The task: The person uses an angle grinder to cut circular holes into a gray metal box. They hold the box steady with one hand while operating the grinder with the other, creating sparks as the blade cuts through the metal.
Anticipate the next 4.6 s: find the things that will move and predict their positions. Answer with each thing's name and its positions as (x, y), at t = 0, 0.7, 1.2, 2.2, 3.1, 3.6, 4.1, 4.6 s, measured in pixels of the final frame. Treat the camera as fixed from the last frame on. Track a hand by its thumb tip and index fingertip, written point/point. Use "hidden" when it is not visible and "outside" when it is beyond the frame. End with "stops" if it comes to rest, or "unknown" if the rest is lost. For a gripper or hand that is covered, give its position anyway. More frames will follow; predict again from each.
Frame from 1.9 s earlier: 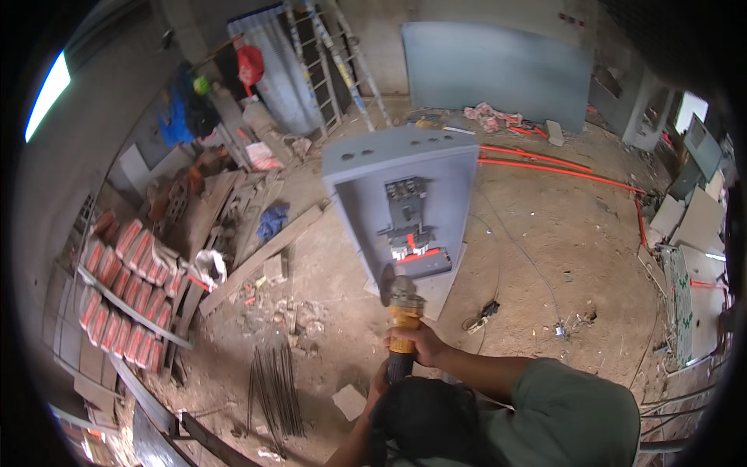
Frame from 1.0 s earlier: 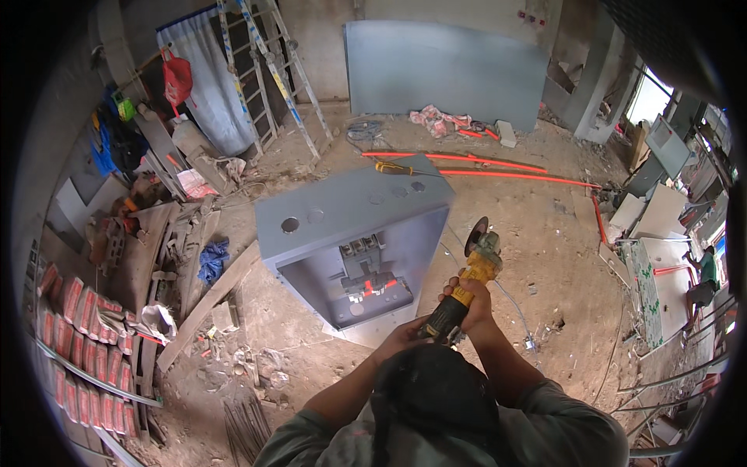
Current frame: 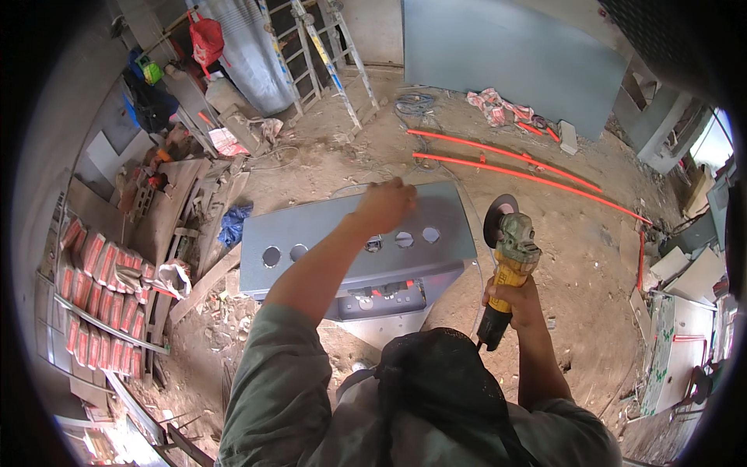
yellow and black angle grinder: (509, 271) (453, 239) (443, 247) (439, 242) (431, 238) (436, 228) stops
yellow-handled screwdriver: (350, 207) (250, 230) (256, 223) (255, 225) (253, 224) (249, 226) stops
left hand: (407, 207)/(410, 197) (250, 240)/(259, 236) (254, 238)/(262, 233) (252, 238)/(262, 236) (251, 239)/(262, 236) (248, 239)/(259, 238) stops
right hand: (494, 290)/(494, 275) (442, 265)/(446, 241) (434, 273)/(439, 255) (429, 267)/(434, 250) (427, 267)/(431, 247) (430, 254)/(433, 234) stops

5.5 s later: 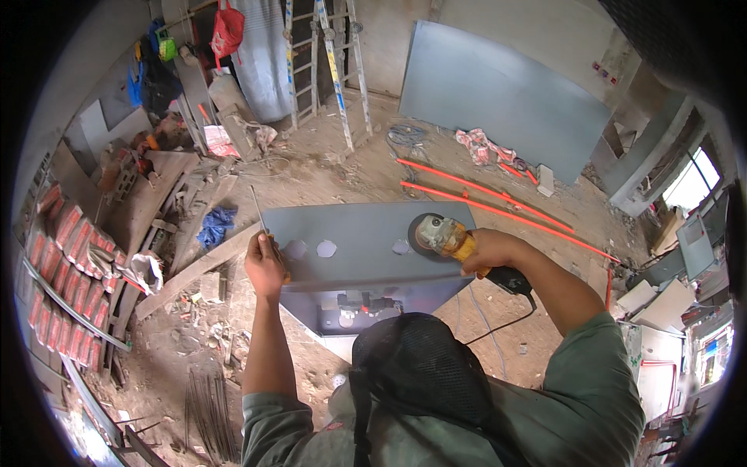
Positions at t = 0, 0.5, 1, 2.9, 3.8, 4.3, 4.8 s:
yellow and black angle grinder: (466, 249) (465, 259) (464, 264) (462, 269) (453, 265) stops
yellow-handled screwdriver: (261, 222) (267, 222) (273, 223) (279, 227) stops
left hand: (262, 233)/(273, 234) (267, 234)/(276, 234) (272, 233)/(278, 231) stops
right hand: (464, 273)/(462, 257) (460, 284)/(462, 271) (456, 290)/(458, 277) (453, 293)/(455, 282) (443, 287)/(446, 277) (444, 289)/(447, 280) (439, 285)/(441, 274)

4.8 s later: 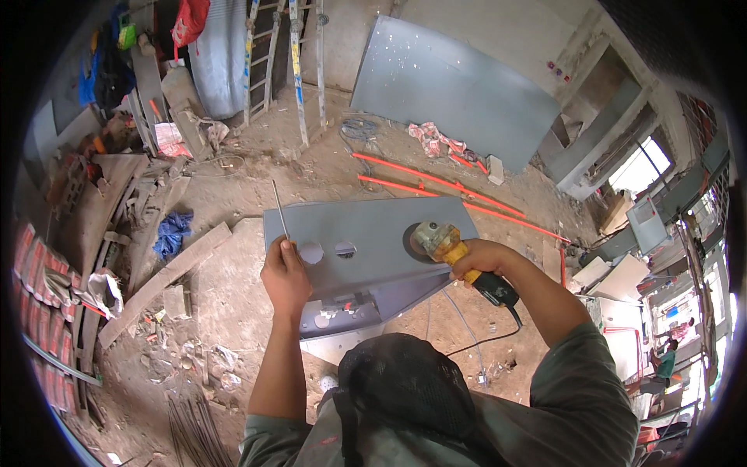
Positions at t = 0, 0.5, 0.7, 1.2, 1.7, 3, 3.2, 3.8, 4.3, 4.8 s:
yellow and black angle grinder: (459, 256) (460, 255) (454, 253) (512, 289) (515, 311) (517, 292) (516, 292) (528, 299) stops
yellow-handled screwdriver: (285, 228) (281, 227) (282, 225) (275, 227) (291, 314) (350, 308) (349, 311) (389, 295) (381, 296) (388, 296)
left hand: (284, 242)/(289, 240) (282, 241)/(287, 239) (283, 240)/(288, 239) (273, 240)/(282, 241) (303, 302)/(306, 309) (349, 277)/(366, 262) (350, 277)/(368, 261) (364, 264)/(373, 258) (355, 265)/(366, 258) (356, 264)/(365, 257)
right hand: (452, 276)/(448, 265) (454, 275)/(450, 266) (451, 276)/(447, 265) (504, 301)/(501, 289) (508, 320)/(505, 315) (514, 298)/(510, 296) (513, 298)/(509, 296) (525, 302)/(520, 298) (528, 308)/(517, 301) (524, 306)/(513, 299)

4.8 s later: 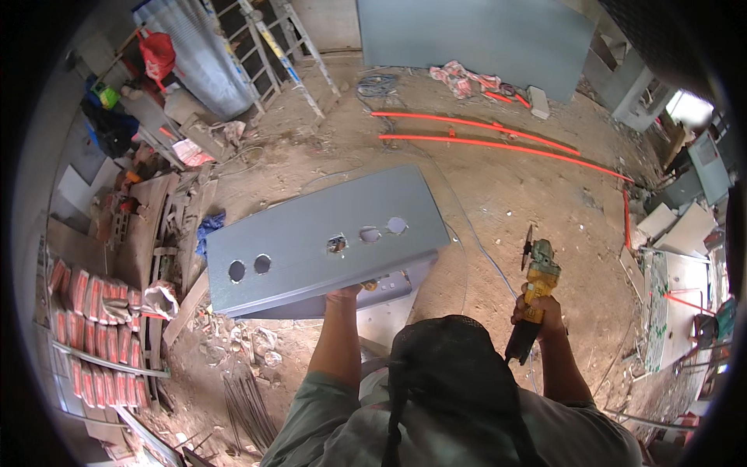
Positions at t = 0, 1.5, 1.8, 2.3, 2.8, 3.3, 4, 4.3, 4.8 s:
yellow and black angle grinder: (537, 294) (537, 302) (532, 301) (534, 301) (530, 294) (529, 288) (492, 256) (402, 267) (297, 363)
yellow-handled screwdriver: (369, 285) (387, 286) (390, 277) (384, 279) (358, 290) (347, 296) (342, 338) (352, 347) (324, 415)
left hand: (328, 255)/(340, 244) (359, 243)/(377, 235) (355, 244)/(368, 236) (341, 245)/(359, 231) (316, 253)/(333, 246) (306, 267)/(319, 255) (363, 338)/(375, 337) (375, 351)/(375, 331) (349, 414)/(333, 395)
right hand: (535, 302)/(524, 289) (534, 311)/(523, 298) (530, 309)/(520, 298) (532, 309)/(521, 300) (527, 302)/(516, 294) (527, 296)/(515, 288) (494, 267)/(476, 248) (398, 284)/(382, 267) (291, 389)/(283, 373)

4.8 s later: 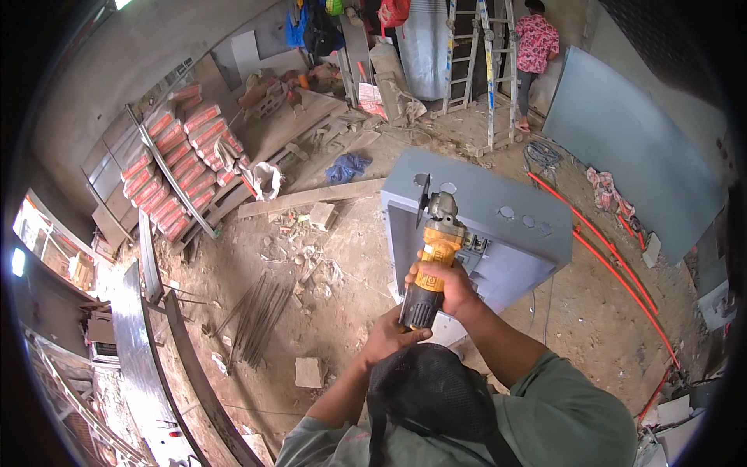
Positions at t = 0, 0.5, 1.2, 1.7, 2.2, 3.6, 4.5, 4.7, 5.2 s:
yellow and black angle grinder: (435, 259) (461, 282) (599, 316) (608, 378) (602, 333) (582, 250) (584, 205) (567, 204) (547, 202)
yellow-handled screwdriver: (403, 323) (409, 334) (449, 264) hidden hidden hidden hidden hidden (451, 205)
left hand: (429, 332)/(422, 314) (409, 350)/(409, 335) (446, 267)/(449, 256) (465, 239)/(461, 234) (442, 268)/(439, 263) (522, 268)/(532, 275) (468, 172)/(470, 171) (415, 159)/(401, 153) (415, 165)/(403, 157)
right hand: (424, 269)/(421, 258) (448, 293)/(446, 285) (590, 322)/(592, 306) (603, 378)/(605, 370) (594, 337)/(596, 327) (577, 259)/(574, 244) (575, 218)/(578, 202) (564, 224)/(564, 202) (552, 222)/(547, 208)

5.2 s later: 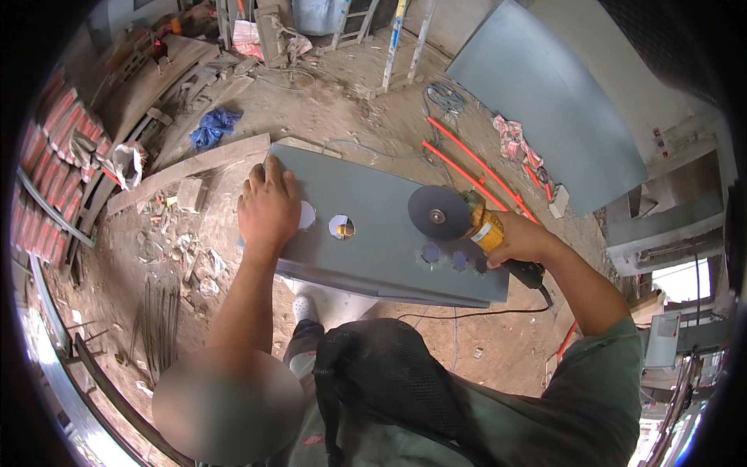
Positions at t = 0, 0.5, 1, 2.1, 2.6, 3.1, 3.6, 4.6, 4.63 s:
yellow and black angle grinder: (486, 231) (474, 225) (474, 225) (474, 224) (474, 223) (476, 221) (479, 221) (473, 217) (473, 217)
right hand: (492, 265)/(483, 235) (487, 260)/(475, 236) (487, 260)/(479, 237) (488, 259)/(481, 234) (487, 258)/(479, 235) (489, 256)/(478, 232) (491, 253)/(476, 232) (490, 247)/(481, 228) (489, 247)/(480, 228)

